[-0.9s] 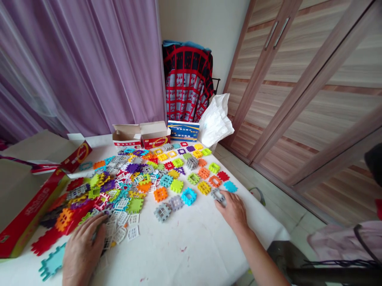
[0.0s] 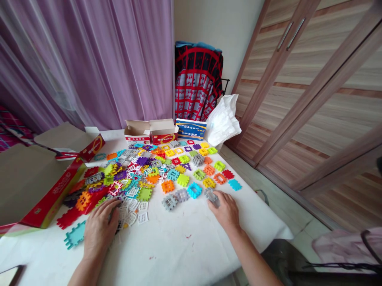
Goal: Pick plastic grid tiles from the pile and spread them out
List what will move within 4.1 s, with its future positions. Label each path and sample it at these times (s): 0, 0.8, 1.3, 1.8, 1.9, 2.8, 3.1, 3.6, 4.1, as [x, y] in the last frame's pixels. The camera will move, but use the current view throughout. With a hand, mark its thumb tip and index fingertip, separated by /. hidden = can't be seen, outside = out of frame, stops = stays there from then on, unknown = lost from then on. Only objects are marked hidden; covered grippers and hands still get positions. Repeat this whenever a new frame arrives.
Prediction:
gray square frame tile stack: [211, 196] [204, 204] [209, 197] [210, 197] [210, 197] [210, 197] hidden hidden hidden
small gray plastic tile: hidden hidden hidden hidden hidden hidden hidden [145, 156] [156, 162]
left hand: [119, 208]/[121, 202] [119, 208]/[122, 202] [119, 208]/[122, 202] [119, 208]/[122, 201] [120, 208]/[122, 201] [121, 197]/[126, 193] [123, 193]/[127, 190] [124, 195]/[127, 191] [130, 186]/[131, 183]
right hand: [212, 199]/[213, 194] [203, 206]/[204, 200] [209, 201]/[211, 198] [222, 199]/[219, 197] [227, 198]/[224, 196] [163, 178]/[158, 179] [153, 157]/[148, 157] [145, 159]/[145, 158] [155, 161]/[154, 158]

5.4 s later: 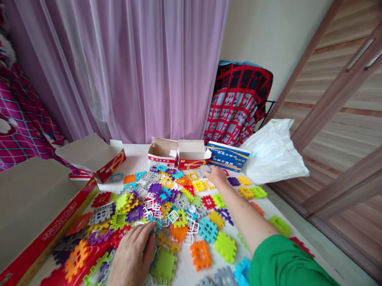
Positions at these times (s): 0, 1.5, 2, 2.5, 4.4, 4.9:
left hand: [154, 236]/[156, 224] [137, 225]/[140, 219] [137, 226]/[141, 219] [137, 225]/[141, 219] [137, 179]/[135, 178] [138, 189]/[141, 186]
right hand: [203, 170]/[209, 169] [151, 183]/[156, 178] [151, 185]/[158, 175] [155, 180]/[156, 179] [167, 175]/[170, 172] [147, 213]/[143, 210]

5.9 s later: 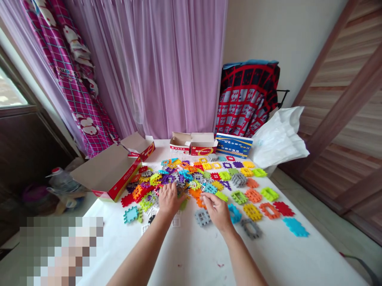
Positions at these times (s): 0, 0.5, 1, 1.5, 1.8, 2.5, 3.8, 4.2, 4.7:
gray square frame tile: hidden [182, 188] [186, 190] [202, 202] [217, 205] [212, 225] [253, 225] [255, 226] [249, 225]
left hand: [182, 194]/[176, 185] [182, 194]/[181, 190] [186, 186]/[187, 190] [197, 200]/[197, 204] [181, 192]/[181, 191] [147, 197]/[146, 192] [147, 198]/[144, 190] [145, 198]/[144, 191] [156, 192]/[157, 187]
right hand: [203, 197]/[199, 196] [206, 199]/[201, 197] [231, 191]/[227, 188] [199, 204]/[204, 193] [210, 207]/[216, 197] [204, 224]/[209, 214] [255, 235]/[259, 224] [258, 232]/[262, 223] [202, 184]/[199, 180]

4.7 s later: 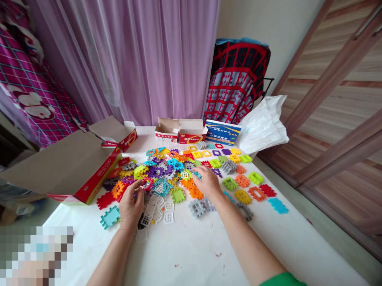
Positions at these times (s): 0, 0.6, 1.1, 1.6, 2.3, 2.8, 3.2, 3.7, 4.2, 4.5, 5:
blue square frame tile: [189, 166] [181, 167] [168, 204] [171, 205] [227, 198] [227, 197] [226, 198] [222, 200] stops
gray grid tile: hidden hidden hidden hidden hidden hidden hidden hidden [189, 164] [191, 164] [178, 204]
left hand: [142, 188]/[143, 181] [147, 188]/[147, 183] [166, 199]/[162, 205] [167, 198]/[165, 205] [149, 187]/[151, 189] [148, 186]/[149, 188] [147, 187]/[147, 188] [146, 186]/[146, 188] [147, 186]/[149, 188] [149, 187]/[151, 189] [171, 201]/[172, 202]
right hand: [195, 174]/[191, 170] [185, 173]/[181, 171] [177, 206]/[169, 202] [176, 211]/[179, 198] [227, 202]/[233, 197] [227, 203]/[232, 198] [227, 204]/[232, 196] [222, 188]/[222, 183] [190, 166]/[193, 164] [195, 164]/[194, 163] [184, 212]/[179, 216]

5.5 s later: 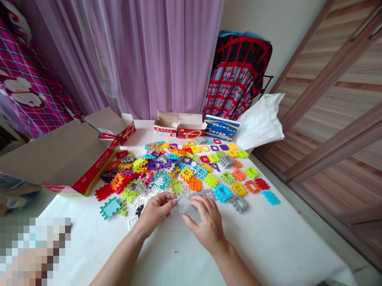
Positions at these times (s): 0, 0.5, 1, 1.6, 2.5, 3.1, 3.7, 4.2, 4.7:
gray grid tile: [186, 203] [198, 198] stops
solid orange tile: hidden hidden hidden hidden [187, 174] [187, 173] [168, 187] [170, 190] [175, 189]
left hand: [180, 200]/[177, 200] [149, 179]/[148, 179] [142, 178]/[143, 178] [144, 180]/[143, 178] [142, 180]/[143, 178] [147, 181]/[145, 179] [163, 187]/[160, 193] [164, 188]/[161, 196] [162, 187]/[163, 192]
right hand: [187, 213]/[189, 205] [200, 204]/[204, 201] [199, 207]/[202, 202] [205, 189]/[203, 188] [184, 175]/[187, 170] [185, 170]/[185, 173] [169, 192]/[170, 178] [170, 199]/[174, 184] [175, 199]/[180, 188]

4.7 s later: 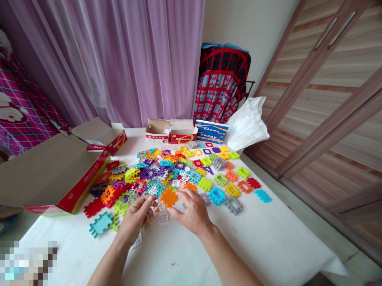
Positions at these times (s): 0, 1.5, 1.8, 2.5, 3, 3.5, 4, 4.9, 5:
solid orange tile: [169, 197] [231, 164] [235, 163] [227, 171] [228, 172] [226, 172] [226, 172] [234, 169] [235, 169]
left hand: [155, 197]/[156, 201] [160, 201]/[155, 200] [160, 201]/[157, 201] [180, 185]/[192, 183] [172, 174]/[178, 172] [184, 172]/[189, 167] [185, 168]/[191, 165] [202, 170]/[198, 166] [202, 170]/[199, 166]
right hand: [170, 207]/[173, 195] [230, 165]/[235, 165] [235, 166]/[238, 164] [227, 177]/[229, 171] [228, 178]/[229, 172] [228, 179]/[228, 172] [228, 179]/[229, 172] [235, 176]/[236, 170] [236, 175]/[237, 170]

